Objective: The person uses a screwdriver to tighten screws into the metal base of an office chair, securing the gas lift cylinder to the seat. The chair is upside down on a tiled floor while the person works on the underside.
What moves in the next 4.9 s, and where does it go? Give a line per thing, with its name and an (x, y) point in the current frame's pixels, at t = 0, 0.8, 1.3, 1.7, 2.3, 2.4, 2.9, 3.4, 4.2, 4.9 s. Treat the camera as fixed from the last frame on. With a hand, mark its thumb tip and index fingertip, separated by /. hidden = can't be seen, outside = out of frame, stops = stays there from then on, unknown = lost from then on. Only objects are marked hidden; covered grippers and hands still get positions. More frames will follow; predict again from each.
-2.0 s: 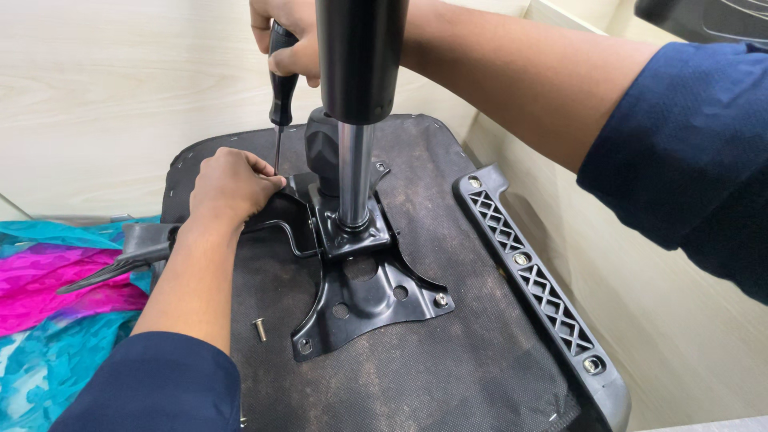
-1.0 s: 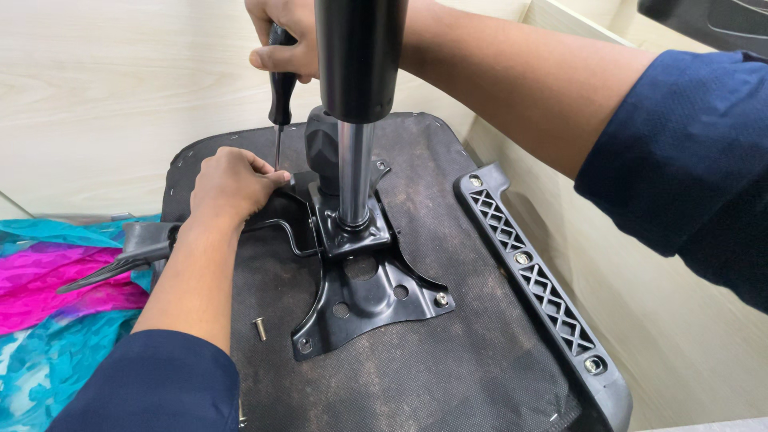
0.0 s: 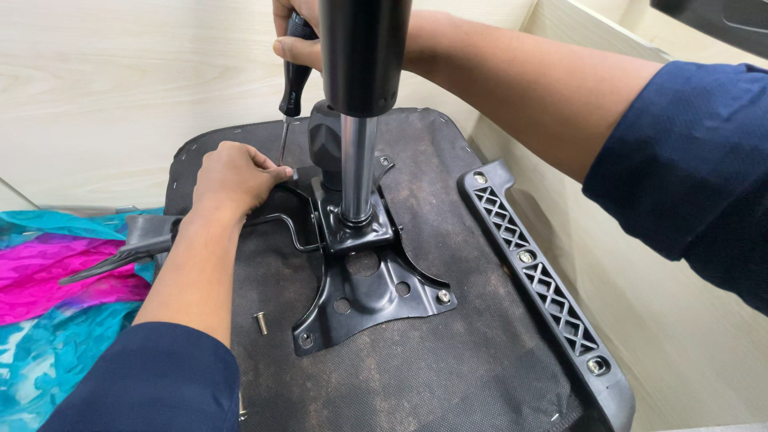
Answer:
black-handled screwdriver: (293, 94) (285, 93) (279, 94) (287, 96) (282, 96) (281, 96) (282, 96) (280, 101) (270, 102) (272, 98)
right hand: (281, 47)/(290, 39) (261, 42)/(269, 33) (258, 43)/(262, 34) (271, 54)/(276, 44) (269, 49)/(280, 35) (274, 55)/(273, 34) (250, 51)/(261, 36) (257, 60)/(267, 44) (245, 66)/(251, 51) (273, 69)/(261, 45)

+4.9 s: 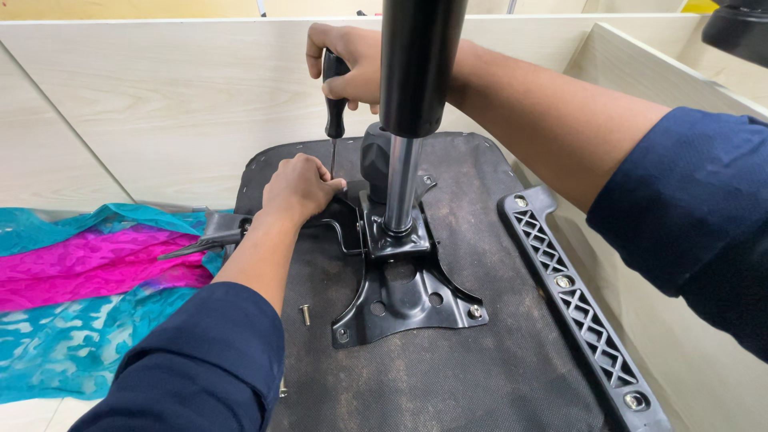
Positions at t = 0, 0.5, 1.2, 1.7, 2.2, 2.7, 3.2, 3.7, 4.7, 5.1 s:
black-handled screwdriver: (335, 116) (336, 116) (334, 119) (338, 119) (341, 125) (344, 128) (350, 128) (332, 121) stops
right hand: (338, 93)/(330, 72) (321, 83)/(328, 72) (322, 85)/(324, 73) (332, 90)/(333, 78) (329, 104)/(331, 87) (339, 115)/(342, 92) (350, 112)/(352, 95) (313, 93)/(317, 74) (335, 84)/(326, 72) (326, 81)/(317, 64)

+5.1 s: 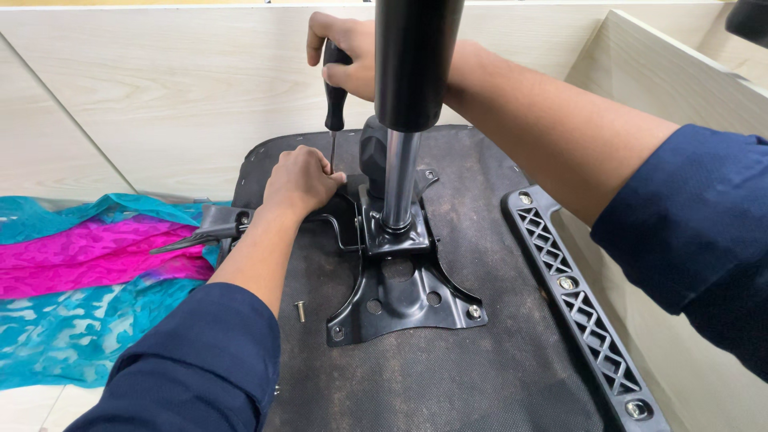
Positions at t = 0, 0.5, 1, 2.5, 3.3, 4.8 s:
black-handled screwdriver: (335, 110) (340, 114) (355, 114) (334, 115) (341, 117) (316, 120)
right hand: (324, 71)/(315, 53) (340, 82)/(341, 74) (349, 85)/(354, 75) (313, 71)/(323, 62) (336, 78)/(350, 71) (323, 89)/(310, 78)

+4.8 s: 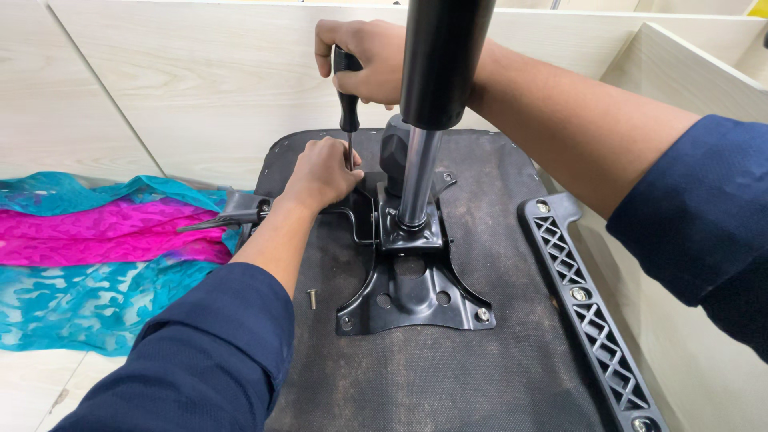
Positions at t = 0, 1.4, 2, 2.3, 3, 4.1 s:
black-handled screwdriver: (348, 112) (348, 109) (359, 108) (365, 105) (356, 106) (356, 106)
right hand: (357, 82)/(346, 70) (332, 80)/(333, 67) (343, 70)/(359, 63) (363, 74)/(368, 63) (355, 72)/(352, 64) (334, 66)/(359, 63)

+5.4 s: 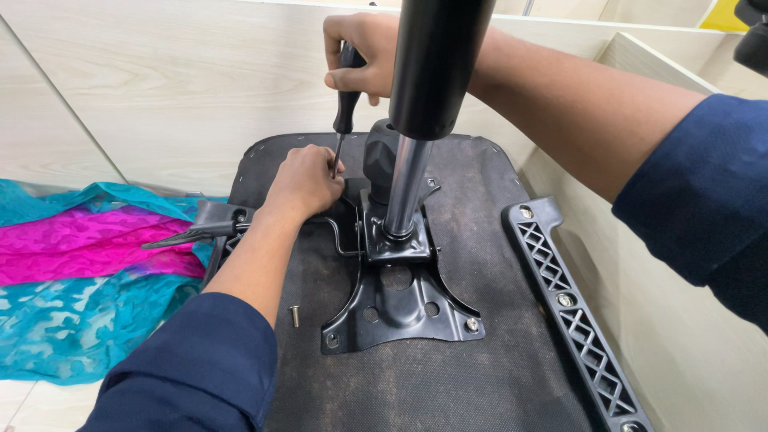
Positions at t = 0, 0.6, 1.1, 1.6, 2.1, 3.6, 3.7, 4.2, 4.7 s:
left hand: (335, 179)/(338, 175) (337, 178)/(336, 174) (339, 180)/(338, 173) (325, 172)/(336, 171) (328, 168)/(339, 168) (336, 171)/(345, 169) (337, 170)/(346, 168) (341, 171)/(350, 168) (346, 103)/(299, 27)
right hand: (333, 78)/(348, 66) (331, 81)/(339, 67) (307, 75)/(334, 65) (318, 76)/(342, 66) (344, 83)/(339, 65) (317, 77)/(326, 61) (326, 78)/(325, 58) (342, 77)/(339, 65) (351, 52)/(336, 28)

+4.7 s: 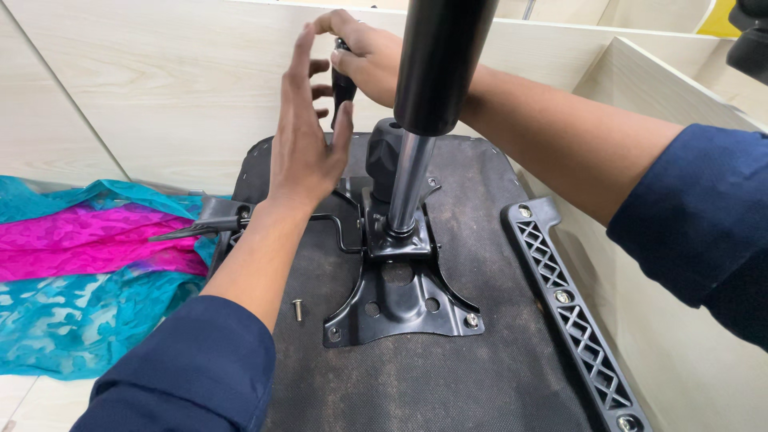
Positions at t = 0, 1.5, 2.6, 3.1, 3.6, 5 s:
black-handled screwdriver: (342, 106) (330, 117) (331, 118) (334, 118) (335, 117) (325, 116)
left hand: (342, 109)/(297, 36) (340, 72)/(323, 38) (342, 68)/(331, 42) (348, 65)/(341, 38) (341, 63)/(335, 32) (344, 71)/(322, 40)
right hand: (346, 60)/(332, 37) (428, 217)/(429, 189) stops

